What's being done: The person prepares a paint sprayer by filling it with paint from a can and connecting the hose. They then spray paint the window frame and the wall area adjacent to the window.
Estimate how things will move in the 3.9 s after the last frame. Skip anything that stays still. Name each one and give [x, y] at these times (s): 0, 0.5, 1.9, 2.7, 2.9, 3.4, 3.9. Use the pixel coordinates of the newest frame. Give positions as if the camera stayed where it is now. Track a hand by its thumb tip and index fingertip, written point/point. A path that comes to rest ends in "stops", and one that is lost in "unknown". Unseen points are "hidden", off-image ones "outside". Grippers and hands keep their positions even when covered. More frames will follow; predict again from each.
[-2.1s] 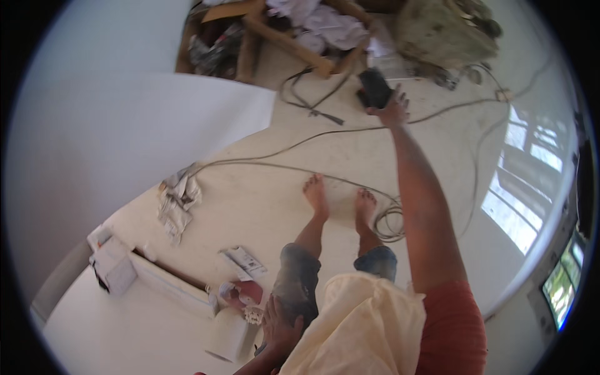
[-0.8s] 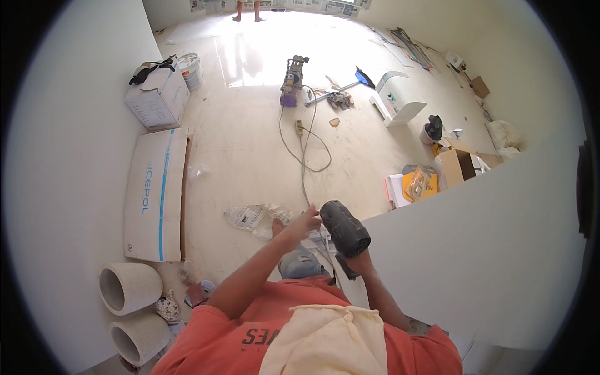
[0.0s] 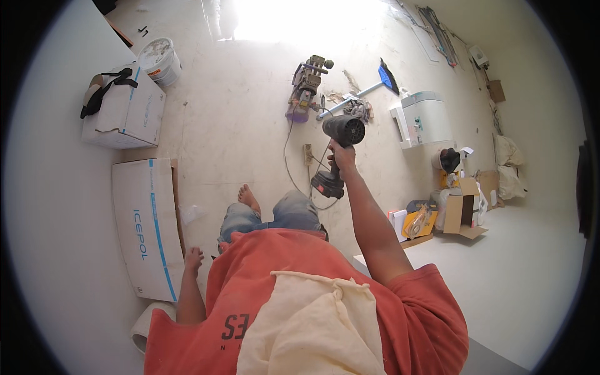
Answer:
black cordless blower: [342, 133] [324, 85] [281, 108] [323, 67] [322, 75] [323, 83] [303, 86]
left hand: [197, 246]/[199, 247] [192, 232]/[191, 240] [227, 193]/[233, 202] [193, 180]/[197, 190] [195, 174]/[198, 184] [200, 148]/[202, 158] [206, 148]/[208, 157]
right hand: [331, 140]/[332, 143] [315, 90]/[315, 93] [286, 112]/[291, 109] [316, 72]/[317, 75] [314, 81]/[314, 85] [314, 88]/[315, 91] [301, 92]/[312, 89]

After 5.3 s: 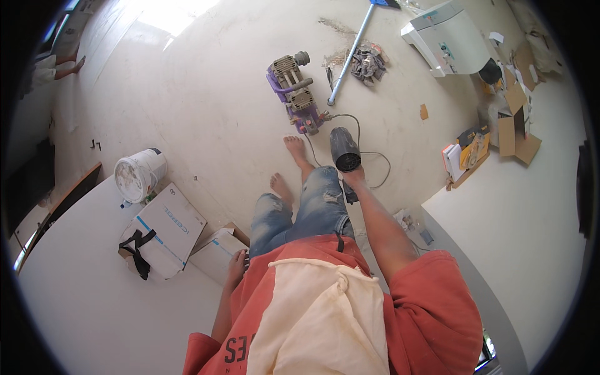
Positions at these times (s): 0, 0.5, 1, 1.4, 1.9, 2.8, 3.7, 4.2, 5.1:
black cordless blower: [344, 150] [350, 237] [358, 289] [380, 324] [403, 329] [449, 317] [455, 256] stops
metal paint spray gun with cup: hidden hidden hidden hidden hidden [461, 256] [461, 256] [461, 256] [477, 282]
thin gray air hose: hidden hidden hidden hidden [434, 274] [434, 274] [434, 274] [434, 274] [451, 281]
left hand: [242, 251]/[247, 250] [236, 225]/[235, 225] [333, 242]/[326, 232] [382, 327]/[381, 309] [398, 330]/[404, 317] [444, 316]/[446, 305] [442, 289]/[442, 283] [443, 290]/[442, 285] [480, 286]/[484, 281]
right hand: [338, 168]/[346, 158] [339, 243]/[345, 239] [342, 285]/[344, 283] [363, 317]/[369, 316] [388, 334]/[390, 330] [440, 320]/[446, 318] [448, 260]/[453, 252] [455, 264]/[457, 261] [472, 286]/[474, 284]

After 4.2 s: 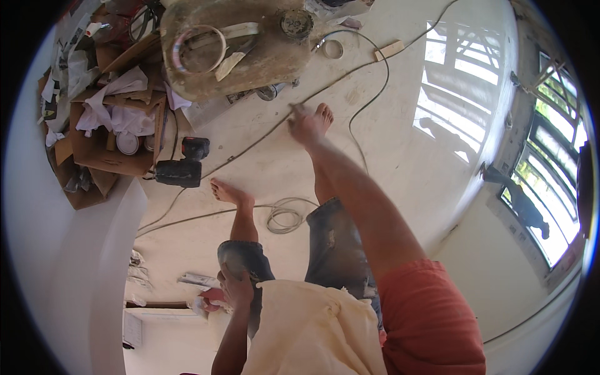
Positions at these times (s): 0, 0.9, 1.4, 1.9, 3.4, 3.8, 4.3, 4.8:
metal paint spray gun with cup: [269, 91] [404, 159] [461, 270] [487, 347] hidden [511, 108] [386, 147] [363, 146]
round metal spray cup lid: hidden [425, 189] hidden hidden hidden hidden [493, 194] [257, 32]
thin gray air hose: [380, 89] [470, 152] hidden hidden hidden [506, 235] [398, 266] [387, 195]
left hand: [244, 273]/[222, 264] [450, 194]/[435, 146] unknown
right hand: [292, 120]/[293, 103] [419, 172]/[418, 161] [465, 307]/[478, 304] [460, 344]/[474, 343] unknown

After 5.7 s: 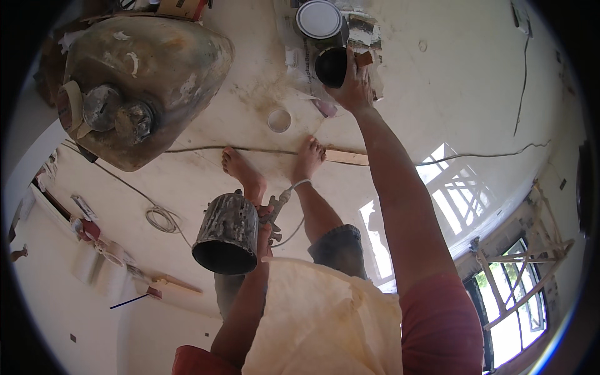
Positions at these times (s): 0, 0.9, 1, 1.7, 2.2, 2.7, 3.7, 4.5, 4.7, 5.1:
metal paint spray gun with cup: [232, 228] [245, 217] [246, 206] [324, 118] [358, 115] [372, 125] [367, 121] [357, 114] [332, 107] [272, 109]
open black paint can with stir stick: [334, 67] [358, 70] [365, 73] [433, 167] [429, 192] [426, 204] [420, 198] [418, 187] [405, 168] [359, 90]
thin gray air hose: [290, 237] [294, 241] [294, 240] [206, 284] [208, 279] [206, 278] [208, 277] [210, 276] [210, 275] [293, 225]
left hand: [265, 215]/[257, 197] [279, 225]/[280, 213] [275, 220]/[280, 211] [328, 147]/[312, 132] [344, 142]/[332, 122] [352, 151]/[343, 130] [348, 147]/[338, 125] [350, 133]/[328, 117] [332, 129]/[316, 116] [291, 128]/[284, 117]
right hand: [326, 83]/[351, 48] [347, 90]/[387, 51] [352, 93]/[396, 54] [424, 192]/[475, 131] [434, 219]/[456, 142] [451, 226]/[459, 157] [448, 215]/[456, 163] [434, 216]/[438, 130] [409, 196]/[423, 113] [355, 109]/[379, 66]

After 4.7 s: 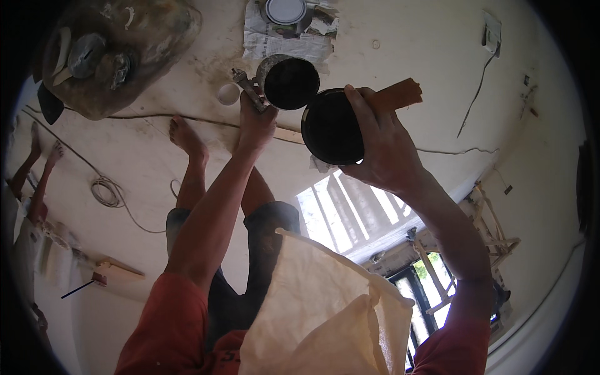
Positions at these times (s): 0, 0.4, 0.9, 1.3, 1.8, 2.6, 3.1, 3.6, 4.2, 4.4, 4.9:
metal paint spray gun with cup: [280, 82] [226, 79] [214, 100] [223, 106] [208, 136] [206, 176] [225, 308] [207, 333] [251, 361] [254, 368] [258, 373]
round metal spray cup lid: [87, 55] [87, 55] [87, 55] [87, 55] [81, 62] [140, 290] outside outside [243, 374] outside outside
open black paint can with stir stick: [334, 127] [307, 71] [305, 52] [306, 52] [306, 52] [306, 52] [306, 52] [306, 52] hidden hidden hidden
thin gray air hose: [155, 232] [233, 186] [232, 179] [143, 223] [134, 246] [142, 261] [172, 327] [185, 334] [261, 335] [284, 342] [290, 353]
left hand: [277, 101]/[265, 89] [240, 97]/[236, 88] [235, 116]/[228, 102] [245, 120]/[240, 110] [217, 146]/[204, 134] [221, 191]/[201, 175] [256, 322]/[230, 298] [245, 335]/[222, 324] [277, 357]/[265, 346] [274, 365]/[263, 353] outside/[268, 364]
right hand: [339, 157]/[354, 86] [301, 88]/[330, 53] [293, 74]/[328, 46] [292, 88]/[292, 81] [87, 76]/[77, 34] [167, 301]/[117, 286] outside outside outside outside [275, 365]/[269, 353]

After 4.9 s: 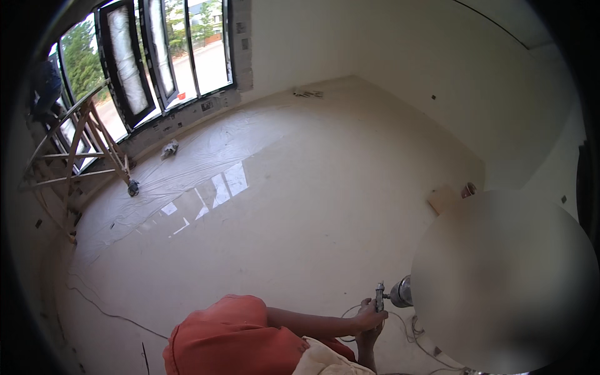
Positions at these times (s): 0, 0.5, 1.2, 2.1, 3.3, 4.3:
metal paint spray gun with cup: [394, 295] [420, 356] [484, 343] [505, 353] [538, 331] [536, 290]
round metal spray cup lid: [408, 291] [422, 347] [481, 355] [499, 363] [533, 344] [538, 280]
thin gray air hose: [348, 312] [418, 373] [446, 334] [476, 348] hidden [518, 315]
left hand: [386, 311]/[377, 303] [411, 372]/[412, 362] [446, 349]/[441, 354] [484, 349]/[481, 354] [523, 330]/[520, 334] [512, 278]/[509, 272]
right hand: [373, 314]/[367, 302] [400, 364]/[414, 360] [468, 341]/[472, 339] [501, 342]/[500, 344] [534, 325]/[534, 326] [534, 301]/[528, 301]

